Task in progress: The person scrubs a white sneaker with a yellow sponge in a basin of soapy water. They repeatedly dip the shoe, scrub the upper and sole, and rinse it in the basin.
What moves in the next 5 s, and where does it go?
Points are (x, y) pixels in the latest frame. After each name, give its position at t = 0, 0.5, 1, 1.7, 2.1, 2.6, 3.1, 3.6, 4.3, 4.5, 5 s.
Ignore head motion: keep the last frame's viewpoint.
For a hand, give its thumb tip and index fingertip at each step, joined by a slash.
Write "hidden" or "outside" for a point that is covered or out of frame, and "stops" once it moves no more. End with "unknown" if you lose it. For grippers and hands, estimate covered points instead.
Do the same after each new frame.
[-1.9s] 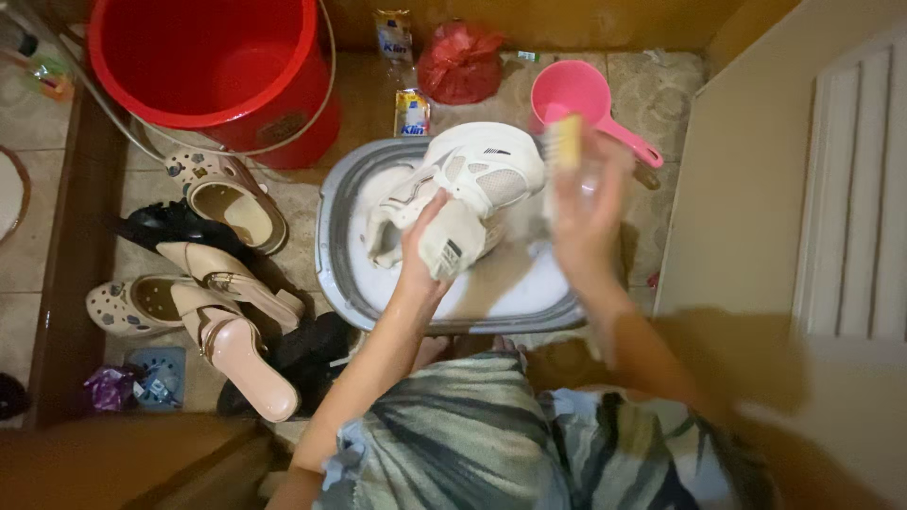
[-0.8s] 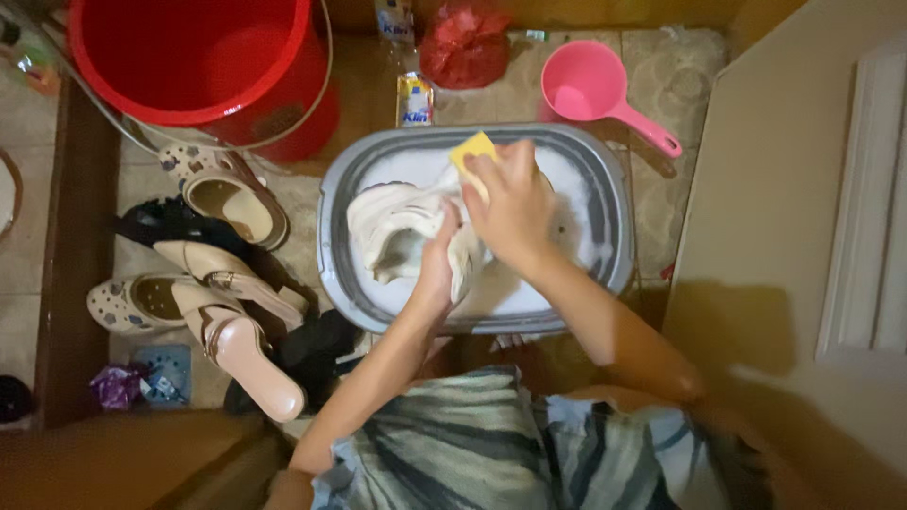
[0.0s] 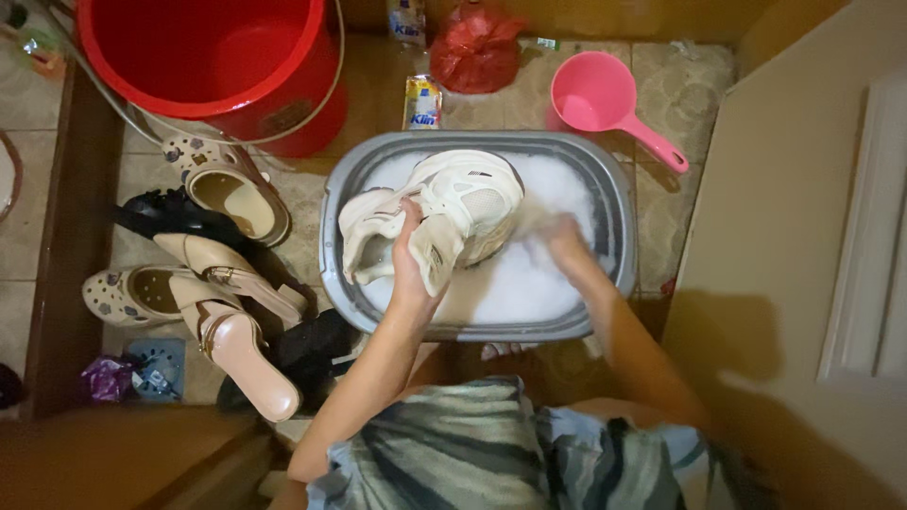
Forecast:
white sneaker: (432, 213) (440, 217) (450, 219) (457, 220) (456, 221) (447, 216) (451, 225) (444, 233) (436, 198) (436, 200) (442, 213)
yellow scrubbing sponge: (496, 168) (502, 174) (473, 209) (561, 199) (565, 240) stops
Klin detergent sachet: (407, 21) (407, 21) (407, 21) (407, 21) (397, 12) (390, 6) (385, 1) outside (467, 189) (452, 185) (466, 180)
left hand: (402, 200)/(449, 186) (443, 224)/(465, 206) (414, 198)/(464, 194) (407, 196)/(465, 186) (432, 205)/(469, 198) (445, 225)/(462, 228) (430, 211)/(450, 209) (434, 236)/(451, 237) (414, 245)/(445, 202) (419, 259)/(454, 209) (416, 261)/(457, 217)
right hand: (539, 230)/(541, 220) (492, 203)/(491, 182) (473, 243)/(473, 225) (547, 223)/(557, 210) (531, 199)/(534, 188) (517, 129)/(517, 131) (405, 18)/(424, 1) outside (511, 220)/(515, 200) (506, 222)/(504, 219) (520, 222)/(519, 227)

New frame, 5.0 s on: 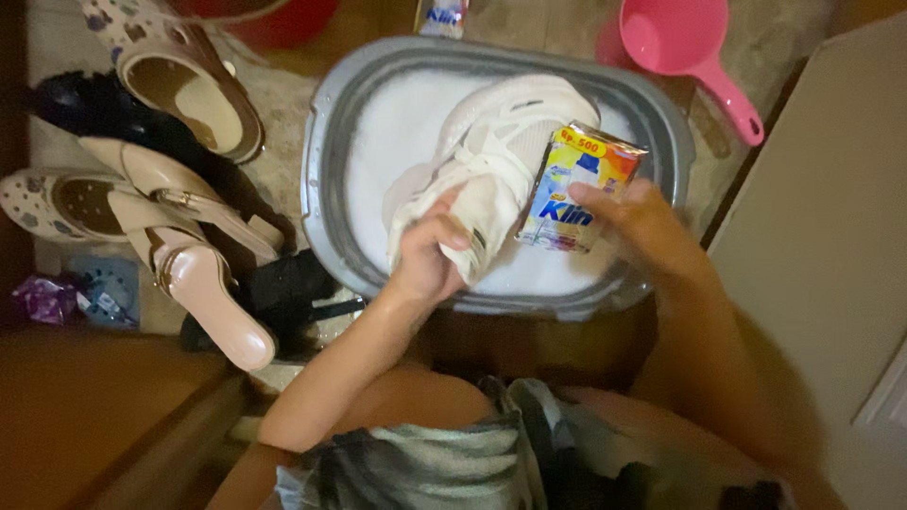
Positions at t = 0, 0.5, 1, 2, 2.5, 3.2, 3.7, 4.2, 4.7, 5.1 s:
Klin detergent sachet: (578, 188) (593, 197) (567, 160) (613, 173) outside hidden hidden hidden hidden hidden
left hand: (451, 235)/(504, 177) (414, 216)/(474, 167) (450, 222)/(505, 178) (466, 228)/(506, 179) (464, 214)/(487, 201) (467, 224)/(496, 184) (477, 244)/(507, 194) (480, 248)/(506, 216) (458, 201)/(500, 194) (425, 174)/(490, 166)
right hand: (578, 190)/(571, 191) (584, 204)/(573, 176) (572, 167)/(573, 180) (649, 139)/(644, 143) outside (518, 153)/(509, 97) (573, 181)/(525, 170) (493, 228)/(497, 164) (479, 210)/(500, 136) (500, 205)/(495, 135)

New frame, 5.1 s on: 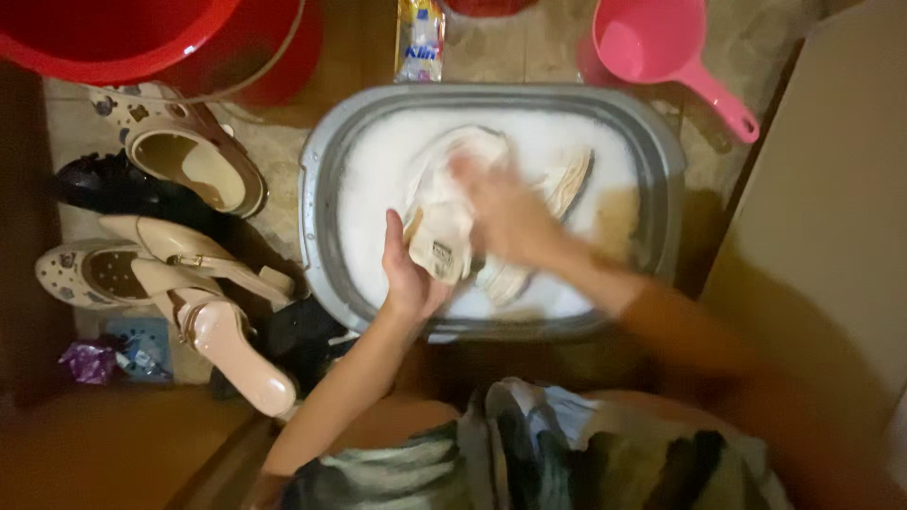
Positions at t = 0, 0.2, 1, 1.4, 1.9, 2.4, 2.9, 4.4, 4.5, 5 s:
left hand: (390, 212)/(453, 196) (385, 208)/(452, 192) (383, 211)/(456, 199) (381, 197)/(453, 199) (483, 269)/(487, 243) (460, 273)/(465, 216) (394, 230)/(439, 202) (433, 176)/(456, 178) (410, 178)/(453, 176) (396, 204)/(442, 193)
right hand: (468, 232)/(453, 167) (439, 265)/(443, 185) (475, 175)/(477, 148) (494, 178)/(487, 157) (481, 213)/(458, 159) (453, 230)/(428, 184) (444, 266)/(456, 184) (481, 159)/(497, 159) (484, 140)/(489, 143) (506, 116)/(493, 125)

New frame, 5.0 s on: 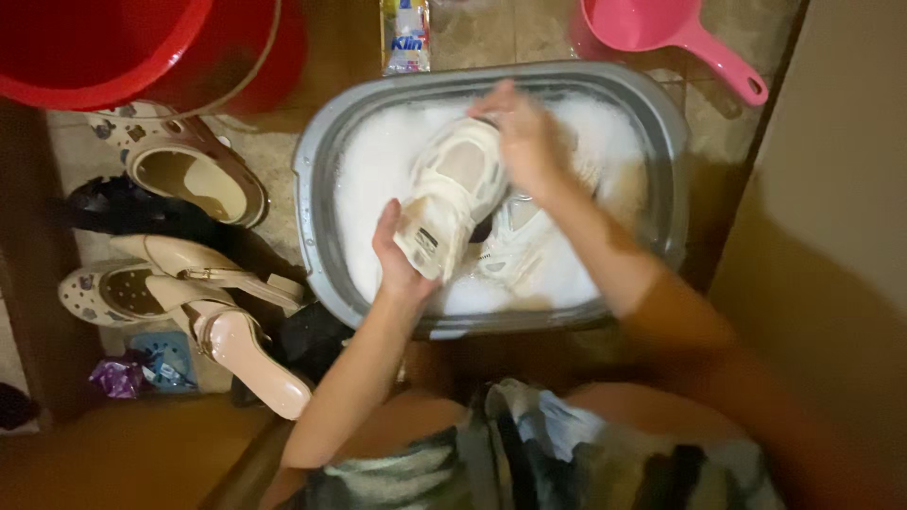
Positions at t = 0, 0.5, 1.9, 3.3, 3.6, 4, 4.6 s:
white sneaker: (451, 195) (438, 197) (445, 216) (456, 230) (457, 237) (452, 226) (468, 209)
yellow scrubbing sponge: hidden hidden (453, 168) (482, 212) (484, 245) (480, 234) (558, 192)
left hand: (392, 204)/(439, 189) (373, 208)/(426, 188) (422, 275)/(451, 206) (439, 277)/(467, 237) (432, 279)/(464, 242) (427, 267)/(462, 229) (438, 230)/(467, 219)
right hand: (496, 105)/(484, 115) (575, 235)/(583, 234) (440, 203)/(447, 180) (477, 216)/(476, 197) (466, 261)/(467, 234) (470, 225)/(472, 194) (569, 183)/(575, 154)

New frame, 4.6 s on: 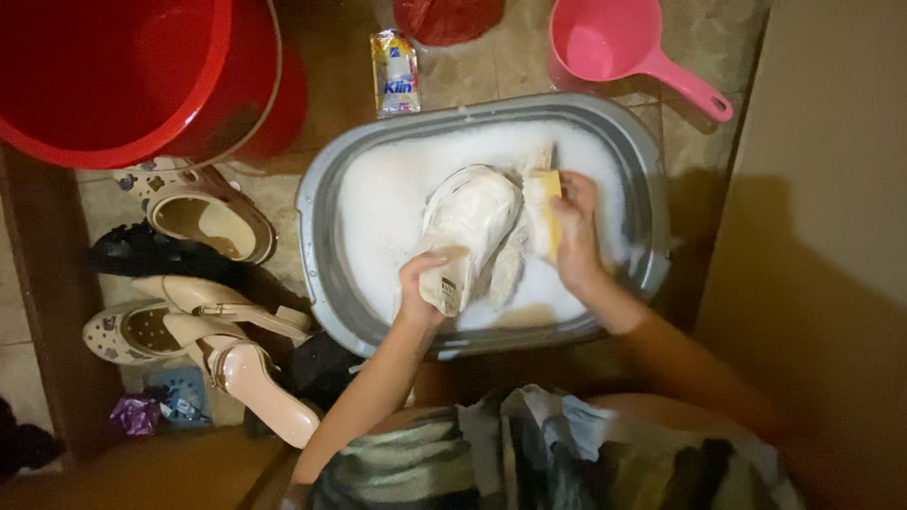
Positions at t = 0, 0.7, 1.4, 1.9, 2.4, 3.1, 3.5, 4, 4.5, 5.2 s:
white sneaker: (465, 234) (461, 230) (422, 226) (431, 242) (432, 249) (431, 236) (423, 241) (415, 271) (445, 265) (451, 255)
yellow scrubbing sponge: (546, 213) (491, 204) (466, 205) (460, 256) (448, 202) (498, 270) (482, 248) (462, 219) (511, 213) (496, 225)
left hand: (439, 255)/(465, 243) (468, 250)/(477, 255) (418, 264)/(427, 247) (422, 281)/(434, 263) (437, 279)/(448, 279) (423, 276)/(432, 273) (413, 266)/(432, 261) (486, 263)/(485, 247) (488, 275)/(493, 266) (426, 238)/(455, 230)
right hand: (554, 204)/(557, 178) (473, 225)/(483, 190) (454, 229)/(462, 197) (433, 270)/(438, 233) (445, 239)/(440, 210) (484, 283)/(495, 251) (468, 201)/(466, 186) (450, 237)/(472, 205) (498, 227)/(503, 209) (489, 234)/(493, 212)

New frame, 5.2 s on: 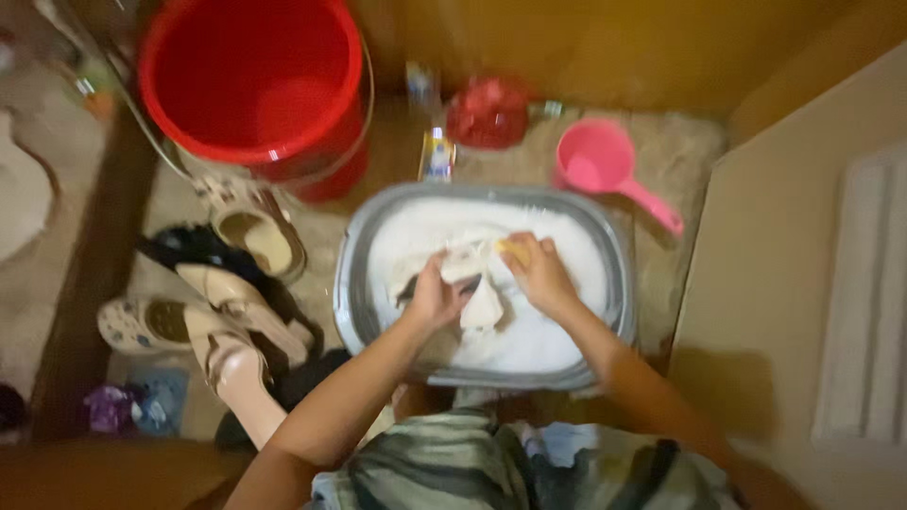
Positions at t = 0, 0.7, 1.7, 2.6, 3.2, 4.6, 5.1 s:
white sneaker: (461, 272) (460, 251) (468, 256) (472, 251) (462, 239) (457, 244) (447, 246)
yellow scrubbing sponge: (512, 252) (506, 251) (512, 258) (507, 233) (498, 236) (515, 206) (509, 225)
left hand: (442, 250)/(469, 250) (446, 246)/(465, 247) (454, 259)/(465, 253) (474, 253)/(482, 247) (472, 250)/(478, 247) (470, 270)/(481, 262) (469, 277)/(481, 265)
right hand: (504, 258)/(512, 241) (497, 263)/(512, 239) (517, 287)/(518, 249) (494, 247)/(514, 225) (497, 257)/(498, 235) (496, 217)/(506, 199) (494, 238)/(503, 222)

